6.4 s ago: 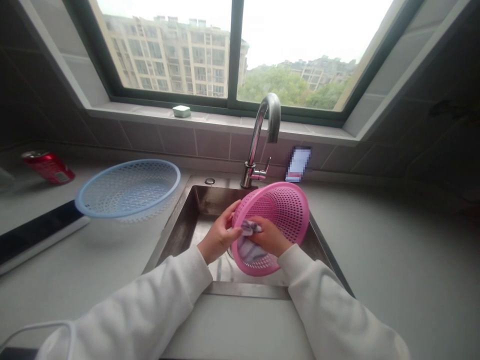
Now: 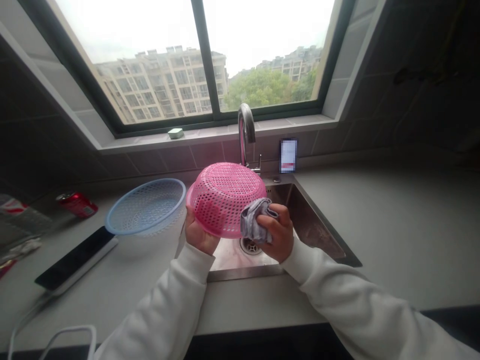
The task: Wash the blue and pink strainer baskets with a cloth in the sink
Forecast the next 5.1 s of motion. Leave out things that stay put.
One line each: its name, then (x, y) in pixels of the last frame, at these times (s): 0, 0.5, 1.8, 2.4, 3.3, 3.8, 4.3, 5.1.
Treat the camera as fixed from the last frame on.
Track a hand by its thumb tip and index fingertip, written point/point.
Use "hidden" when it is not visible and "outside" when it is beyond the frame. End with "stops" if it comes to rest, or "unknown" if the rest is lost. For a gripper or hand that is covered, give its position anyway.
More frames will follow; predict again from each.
pink strainer basket: (227, 199) (235, 202) (237, 215) (241, 214) (259, 216) hidden hidden (252, 205)
white and grey striped cloth: (256, 220) (242, 235) (270, 209) (276, 205) (290, 200) (293, 202) (296, 197) (304, 187)
left hand: (189, 201)/(206, 195) (214, 208)/(252, 208) (230, 216)/(231, 213) (234, 219)/(235, 215) (222, 230)/(248, 245) unknown
right hand: (253, 229)/(253, 221) (244, 236)/(240, 238) (266, 202)/(267, 199) (273, 197)/(275, 196) (286, 192)/(287, 190) (286, 192)/(286, 189) (292, 189)/(294, 186) (306, 182)/(310, 180)

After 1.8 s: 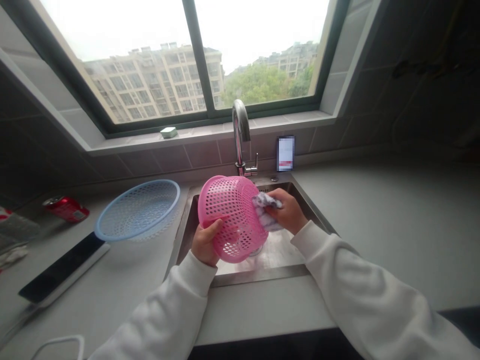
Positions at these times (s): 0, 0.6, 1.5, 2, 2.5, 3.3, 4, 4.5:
pink strainer basket: (232, 218) (237, 217) (255, 218) hidden hidden (248, 206) (272, 213) (269, 213)
white and grey striped cloth: (267, 210) (274, 205) (288, 199) (290, 202) (294, 196) (302, 186) (258, 222) (259, 232)
left hand: (225, 219)/(226, 216) (228, 222)/(230, 218) (216, 235)/(244, 249) unknown
right hand: (263, 203)/(263, 200) (270, 197)/(272, 196) (283, 191)/(285, 190) (283, 192)/(283, 189) (290, 189)/(292, 186) (304, 181)/(308, 179) (250, 211)/(250, 206) (247, 221)/(246, 218)

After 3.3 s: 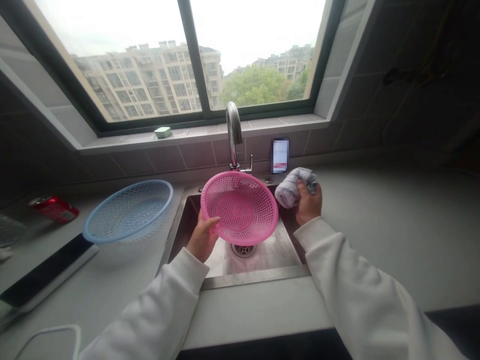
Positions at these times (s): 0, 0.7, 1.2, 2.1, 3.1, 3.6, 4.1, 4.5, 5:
pink strainer basket: (240, 208) (264, 215) (261, 214) (260, 213) (254, 214) (252, 211) (254, 217) (253, 211) (245, 218)
white and grey striped cloth: (294, 188) (249, 224) (250, 234) (260, 209) (263, 218) (261, 220) (259, 222) (251, 233) (250, 236)
left hand: (222, 217)/(214, 197) (249, 242)/(239, 204) (249, 242)/(242, 206) (249, 239)/(245, 203) (253, 240)/(239, 200) (251, 240)/(236, 197) (249, 241)/(237, 197) (241, 238)/(229, 193) (237, 228)/(230, 197)
right hand: (296, 183)/(300, 181) (242, 212)/(242, 208) (239, 223)/(238, 220) (251, 206)/(250, 198) (252, 203)/(244, 200) unknown

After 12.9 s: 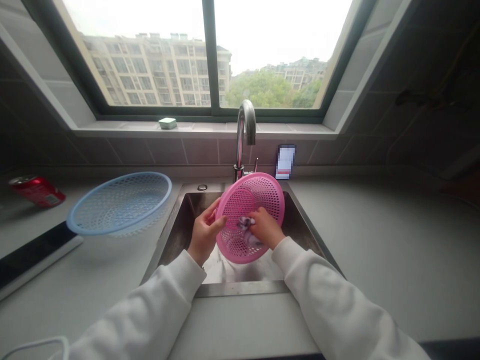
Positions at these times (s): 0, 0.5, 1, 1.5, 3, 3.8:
pink strainer basket: (250, 217) (260, 224) (261, 228) (260, 228) (266, 216) (266, 219)
white and grey striped cloth: (249, 231) (241, 216) (265, 210) (258, 224) (247, 241) (248, 244)
left hand: (230, 215)/(225, 198) (244, 232)/(234, 201) (246, 246)/(242, 207) (246, 247)/(243, 209) (243, 239)/(241, 207) (239, 243)/(235, 201)
right hand: (252, 224)/(245, 220) (239, 226)/(231, 215) (261, 202)/(261, 196) (250, 215)/(250, 207) (240, 223)/(236, 209) (243, 216)/(239, 212)

